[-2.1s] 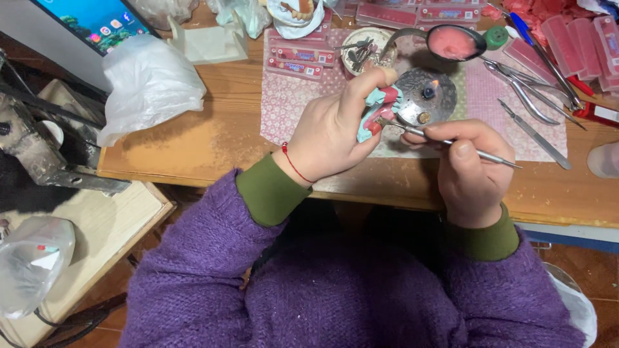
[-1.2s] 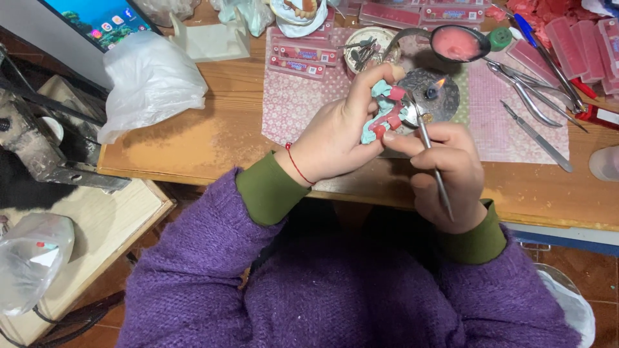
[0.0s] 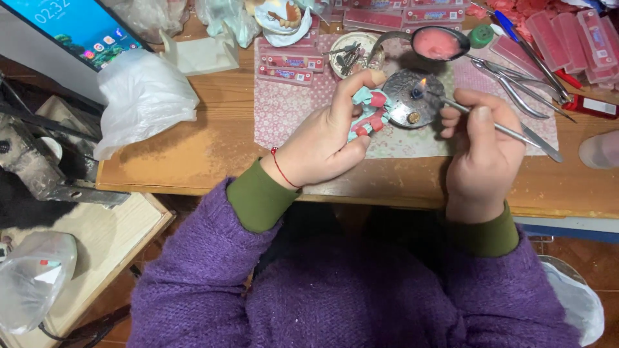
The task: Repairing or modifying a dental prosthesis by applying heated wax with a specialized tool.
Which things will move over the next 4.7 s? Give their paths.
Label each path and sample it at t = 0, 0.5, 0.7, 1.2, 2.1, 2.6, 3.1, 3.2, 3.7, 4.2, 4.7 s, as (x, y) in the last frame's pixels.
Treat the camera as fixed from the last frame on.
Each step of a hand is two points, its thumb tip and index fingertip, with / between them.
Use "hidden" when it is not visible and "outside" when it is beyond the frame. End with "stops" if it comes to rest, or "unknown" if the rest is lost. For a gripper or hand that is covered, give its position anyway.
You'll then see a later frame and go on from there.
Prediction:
metal wax spatula: (484, 120) (481, 114) (481, 114) (490, 117) (421, 155) (419, 154) (419, 152) (419, 152) (426, 152) (435, 145) (436, 149)
right hand: (485, 107)/(464, 97) (484, 105)/(472, 99) (485, 104)/(471, 103) (500, 107)/(480, 109) (423, 154)/(402, 150) (415, 155)/(399, 151) (415, 153)/(398, 149) (416, 151)/(399, 148) (418, 151)/(401, 147) (418, 141)/(413, 141) (424, 146)/(415, 147)

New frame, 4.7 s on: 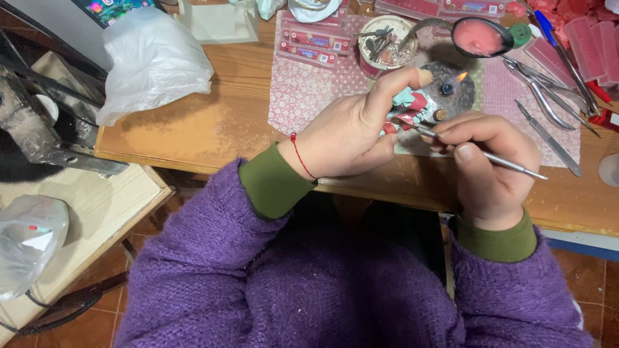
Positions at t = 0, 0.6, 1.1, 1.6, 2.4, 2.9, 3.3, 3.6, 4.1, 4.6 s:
metal wax spatula: (472, 150) (465, 163) (469, 161) (458, 167) (460, 171) (468, 168) (453, 175) (451, 174) stops
right hand: (460, 146)/(448, 145) (458, 155)/(448, 149) (455, 152)/(448, 148) (444, 161)/(436, 157) (442, 159)/(436, 153) (447, 160)/(439, 154) (443, 164)/(433, 155) (446, 164)/(436, 157) (438, 166)/(428, 158) (438, 167)/(429, 157)

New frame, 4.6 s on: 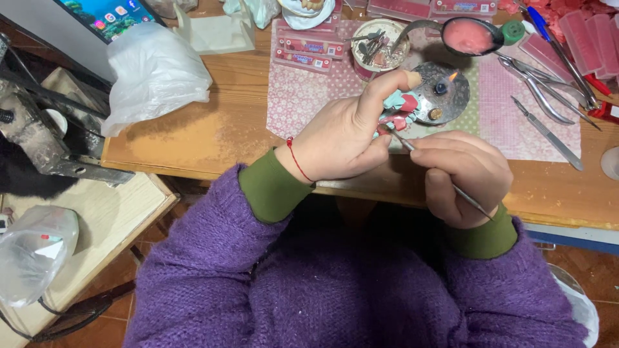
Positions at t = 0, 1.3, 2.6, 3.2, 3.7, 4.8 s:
metal wax spatula: (438, 173) (443, 176) (441, 177) (432, 181) (553, 102) (480, 123)
mint green dental cast: (396, 104) (394, 105) (396, 106) (394, 107) (395, 112) (392, 117)
left hand: (385, 135)/(399, 75) (383, 135)/(397, 75) (382, 139)/(403, 74) (379, 139)/(402, 76) (384, 139)/(403, 77) (376, 149)/(410, 72)
right hand: (428, 165)/(420, 156) (429, 164)/(422, 157) (431, 163)/(422, 153) (427, 169)/(418, 163) (563, 88)/(547, 85) (449, 137)/(465, 125)

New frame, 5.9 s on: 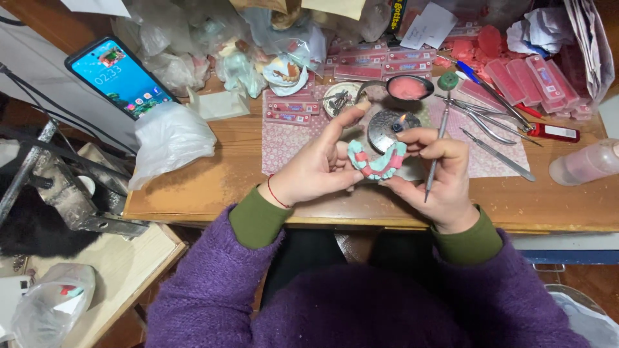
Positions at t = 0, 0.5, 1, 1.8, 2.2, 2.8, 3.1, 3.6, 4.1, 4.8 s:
metal wax spatula: (438, 143) (434, 141) (424, 152) (413, 161) (410, 167) (412, 171) (417, 169) (416, 168) (413, 166) (419, 162)
mint green dental cast: (377, 162) (366, 150) (356, 150) (362, 153) (361, 158) (362, 161) (364, 159) (366, 156) stops
pink wax denture: (379, 168) (371, 154) (361, 151) (368, 153) (367, 160) (368, 163) (371, 158) (372, 155) (371, 155) (372, 150)
left hand: (358, 179)/(364, 108) (360, 171)/(359, 111) (353, 170)/(363, 108) (360, 177)/(369, 120) (360, 186)/(373, 124) (361, 189)/(379, 127) (365, 187)/(374, 128) (369, 176)/(373, 130) (368, 175)/(370, 129) (372, 177)/(367, 127)
right hand: (385, 182)/(424, 153) (379, 170)/(422, 148) (375, 170)/(415, 154) (376, 175)/(406, 171) (374, 177)/(403, 176) (375, 183)/(405, 186) (380, 181)/(410, 177) (380, 176)/(406, 186) (380, 175)/(402, 186) (381, 172)/(406, 179)

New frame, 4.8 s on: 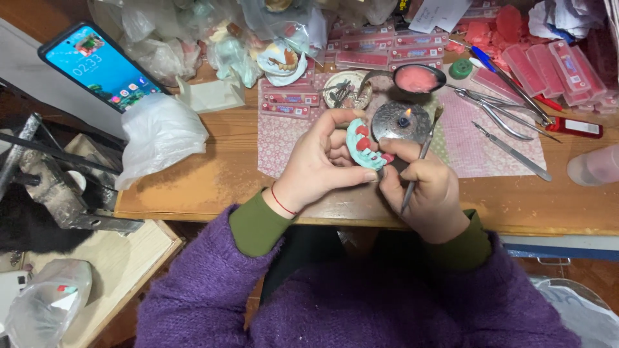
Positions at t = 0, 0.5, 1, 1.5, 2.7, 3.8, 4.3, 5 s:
metal wax spatula: (421, 159) (418, 158) (416, 159) (412, 156) (436, 158) (420, 167) (416, 163) (423, 165)
mint green dental cast: (360, 148) (362, 149) (371, 156) (370, 158) (362, 143) stops
pink wax denture: (369, 146) (372, 149) (382, 155) (382, 155) (372, 141) (376, 146) (376, 145) (382, 140)
left hand: (369, 176)/(364, 119) (370, 168)/(356, 119) (372, 169)/(373, 133) (372, 166)/(374, 133) (368, 173)/(359, 109) (366, 168)/(371, 118) stops
right hand: (379, 169)/(407, 178) (369, 171)/(408, 168) (372, 166)/(406, 163) (372, 166)/(403, 164) (394, 161)/(433, 161) (379, 168)/(411, 173) (378, 167)/(406, 174) (386, 163)/(414, 168)

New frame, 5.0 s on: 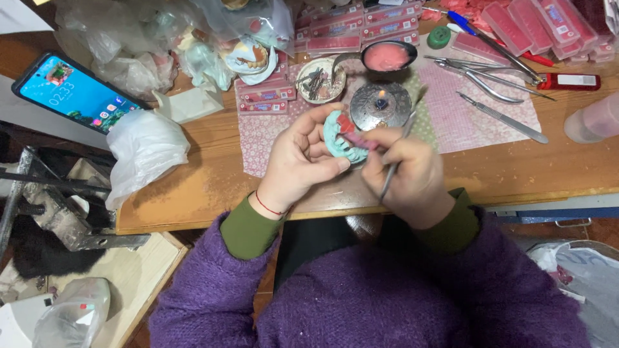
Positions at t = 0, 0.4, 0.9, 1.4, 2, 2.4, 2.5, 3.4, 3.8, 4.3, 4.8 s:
metal wax spatula: (398, 155) (428, 143) (418, 171) (396, 161) (437, 120) stops
mint green dental cast: (338, 141) (328, 143) (287, 148) hidden hidden hidden hidden hidden hidden hidden hidden
pink wax denture: (353, 134) (369, 133) (367, 158) (358, 139) (348, 118) (347, 120) (347, 120) (345, 123) stops
left hand: (346, 166)/(342, 110) (339, 168)/(327, 110) (293, 163)/(266, 125) (352, 169)/(338, 122) (341, 137)/(325, 105) (340, 138)/(326, 104) (339, 139)/(327, 104) stops
right hand: (362, 157)/(387, 159) (381, 151)/(417, 149) (366, 172)/(400, 189) (356, 165)/(384, 177) (424, 114)/(410, 103) (441, 107)/(420, 103) (443, 107)/(420, 103) stops

